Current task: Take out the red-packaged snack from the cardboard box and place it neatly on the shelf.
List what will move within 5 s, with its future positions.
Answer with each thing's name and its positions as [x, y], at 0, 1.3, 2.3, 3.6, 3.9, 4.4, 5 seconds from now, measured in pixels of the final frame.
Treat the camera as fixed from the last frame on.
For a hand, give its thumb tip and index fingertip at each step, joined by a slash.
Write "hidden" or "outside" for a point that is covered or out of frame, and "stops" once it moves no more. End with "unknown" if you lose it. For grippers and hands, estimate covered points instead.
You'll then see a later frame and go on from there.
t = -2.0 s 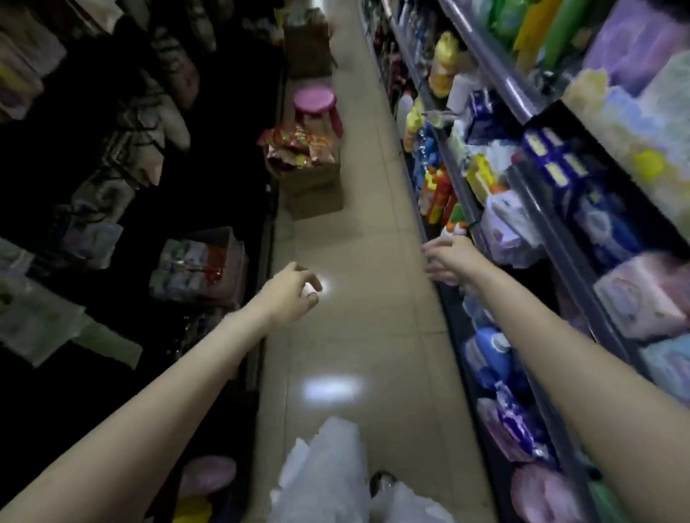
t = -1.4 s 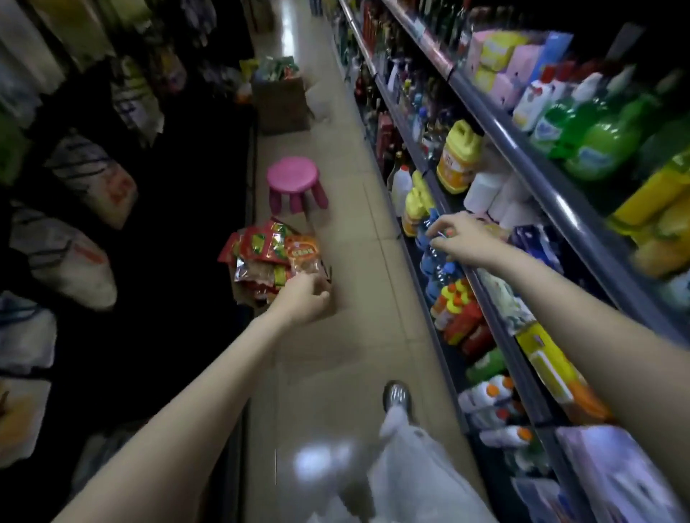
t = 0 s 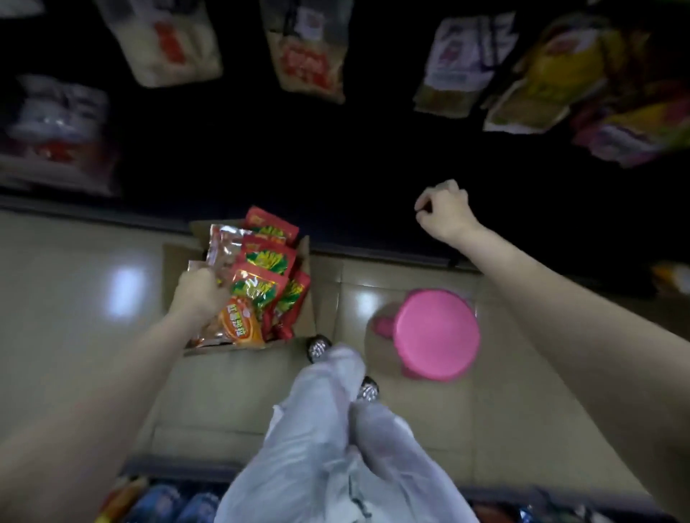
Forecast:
first bunch of red snack packets: [267, 250] [264, 243] [276, 251] [239, 244] [264, 211] [290, 196] [261, 167]
left hand: [224, 285]/[221, 290] [262, 254]/[235, 252] [264, 276]/[240, 269] [197, 286]/[194, 292] [233, 225]/[238, 230] [305, 176]/[304, 176] [269, 186]/[242, 176]
right hand: [420, 210]/[416, 205] [256, 231]/[236, 215] [273, 229]/[273, 230] [240, 216]/[233, 213] [258, 176]/[252, 169] [301, 182]/[296, 171] [272, 154]/[269, 148]

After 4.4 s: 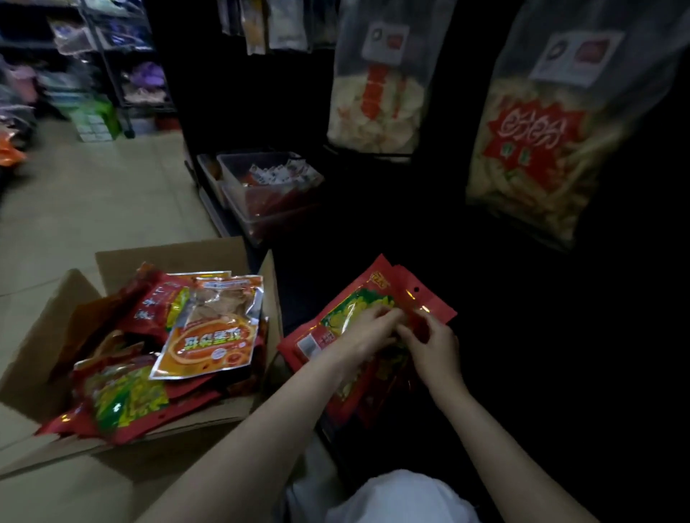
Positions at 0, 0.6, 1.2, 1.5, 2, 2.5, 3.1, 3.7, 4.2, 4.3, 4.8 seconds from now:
first bunch of red snack packets: [361, 329] [377, 297] [370, 308] [369, 311] [365, 311] [354, 319] stops
second bunch of red snack packets: [135, 399] [135, 399] [135, 399] [135, 399] [135, 399] [135, 399] [129, 394] [83, 414] [30, 408] outside [363, 359]
bunch of orange snack packets: [212, 326] [212, 326] [212, 326] [212, 326] [212, 326] [212, 326] [219, 308] [225, 320] stops
left hand: [407, 312]/[408, 317] [368, 325]/[350, 293] [358, 340]/[340, 307] [356, 344]/[337, 311] [349, 352]/[340, 318] [250, 333]/[251, 302] [162, 400]/[124, 368] [39, 408]/[51, 391] [29, 367]/[19, 353] [20, 337]/[15, 340] [363, 356]/[377, 329]
right hand: [396, 325]/[404, 307] [401, 292]/[403, 283] [404, 308]/[410, 301] [397, 311]/[412, 301] [385, 334]/[402, 314] [310, 313]/[324, 277] [258, 312]/[251, 304] [190, 377]/[186, 362] [232, 289]/[245, 320] [259, 274]/[275, 315] [357, 293]/[371, 293]

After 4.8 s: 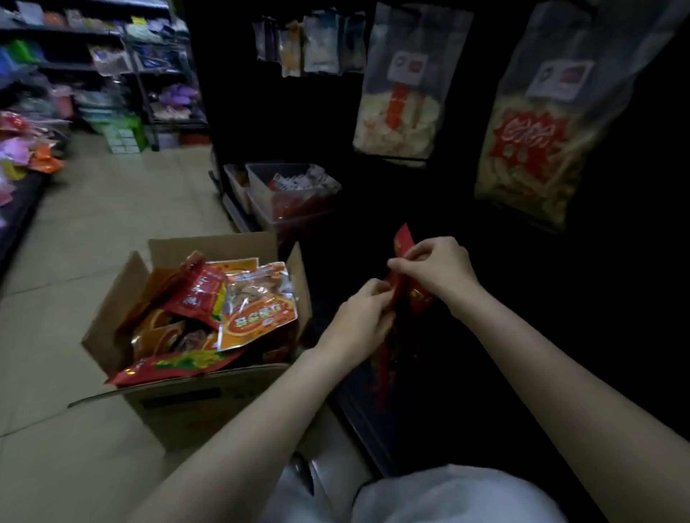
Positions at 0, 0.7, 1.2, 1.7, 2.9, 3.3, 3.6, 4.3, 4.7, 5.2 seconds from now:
second bunch of red snack packets: [397, 302] [429, 331] [438, 330] [447, 318] stops
third bunch of red snack packets: [199, 293] [199, 293] [199, 293] [199, 293] [199, 293] [202, 318] [158, 286] [332, 297] [367, 302] [416, 346]
bunch of orange snack packets: [257, 305] [257, 305] [257, 305] [257, 305] [278, 277] [291, 260] stops
left hand: [392, 309]/[403, 291] [406, 382]/[412, 353] [397, 370]/[401, 341] [273, 302]/[278, 287] [197, 377]/[193, 374] [174, 346]/[168, 350] [90, 280]/[85, 288] [339, 253]/[333, 253] [406, 334]/[409, 309] [388, 385]/[388, 353]
right hand: [389, 256]/[399, 259] [466, 321]/[461, 304] [443, 347]/[450, 315] [333, 278]/[343, 250] [272, 291]/[279, 259] [246, 312]/[245, 312] [239, 230]/[240, 230] [323, 210]/[339, 228] [416, 285]/[417, 284] [452, 330]/[450, 326]

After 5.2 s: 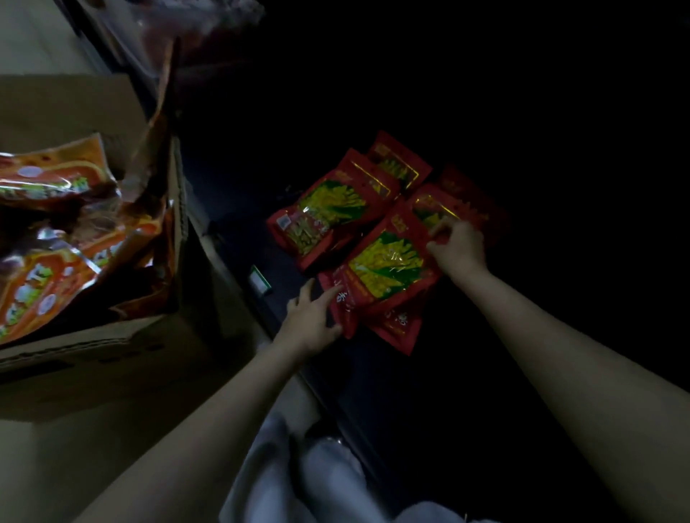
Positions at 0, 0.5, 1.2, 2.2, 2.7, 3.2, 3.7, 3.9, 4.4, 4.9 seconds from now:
third bunch of red snack packets: [383, 270] [357, 277] [358, 271] [342, 273] stops
bunch of orange snack packets: [154, 129] [154, 129] [154, 129] [154, 129] [154, 129] [154, 129] [122, 86] outside [160, 285] [485, 357]
left hand: [341, 323]/[341, 278] [336, 354]/[365, 310] [318, 355]/[345, 309] outside [36, 343]/[12, 257] [23, 301]/[22, 277] outside outside [195, 255]/[213, 231] [452, 347]/[433, 313]
right hand: [433, 242]/[431, 235] [414, 267]/[394, 250] [450, 254]/[438, 233] [194, 205]/[216, 142] [103, 282]/[106, 225] [148, 243]/[143, 230] [129, 122]/[149, 110] [109, 18]/outside outside/[243, 231] [526, 365]/[525, 329]

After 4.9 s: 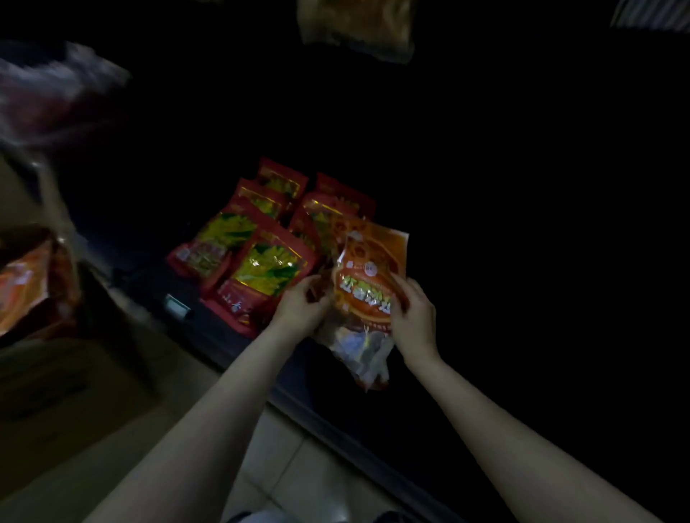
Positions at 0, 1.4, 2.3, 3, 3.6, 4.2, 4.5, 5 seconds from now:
bunch of orange snack packets: [364, 297] [357, 320] [358, 302] [393, 319] stops
pair of orange snack packets: outside outside outside outside outside [43, 362] [46, 354] outside
orange snack packets with clear windows: hidden hidden hidden outside outside outside [0, 391] outside
open cardboard box: [54, 324] [54, 324] [54, 324] [26, 308] [54, 354] [59, 362] stops
left hand: [337, 295]/[323, 279] [338, 386]/[342, 342] [314, 349]/[314, 316] outside outside [16, 464]/outside [52, 439]/[10, 381] outside
right hand: [392, 293]/[385, 269] [376, 323]/[382, 295] [358, 326]/[378, 287] outside [65, 484]/[52, 466] [47, 373]/[49, 319] [65, 340]/[24, 316] outside

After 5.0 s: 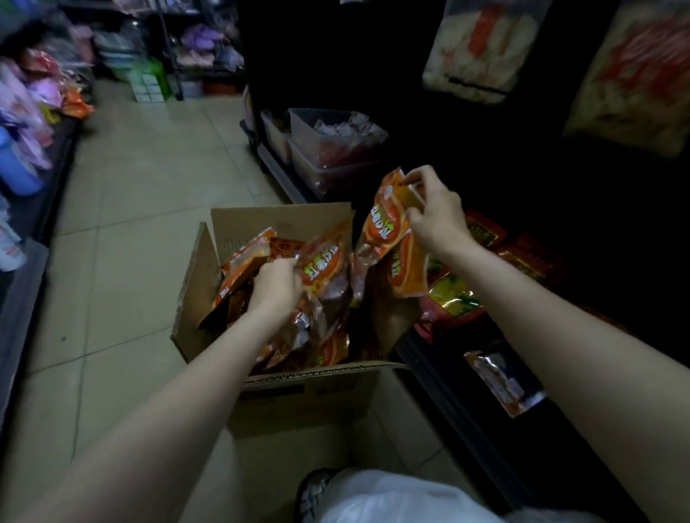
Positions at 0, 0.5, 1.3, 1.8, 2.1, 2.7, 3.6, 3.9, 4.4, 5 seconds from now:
pair of orange snack packets: [390, 232] outside [632, 439] [626, 392] [624, 395] [630, 421] [687, 394] [687, 394] [687, 394] hidden
orange snack packets with clear windows: [318, 286] [560, 213] [513, 393] [523, 392] [521, 393] [519, 393] [574, 419] [581, 436] [584, 438] [620, 411]
left hand: [294, 267]/[299, 268] [565, 159]/[564, 167] [541, 360]/[538, 341] [552, 358]/[547, 336] [547, 364]/[552, 342] [551, 367]/[553, 344] [619, 380]/[602, 359] [581, 422]/[554, 375] [531, 400]/[523, 398] [495, 367]/[482, 370]
right hand: [413, 202]/[407, 179] outside [650, 426]/[638, 400] [634, 410]/[638, 365] [587, 431]/[617, 407] [581, 448]/[642, 438] [574, 431]/[587, 390] [618, 431]/[625, 424] [667, 427]/[663, 423] [663, 411]/[672, 397]

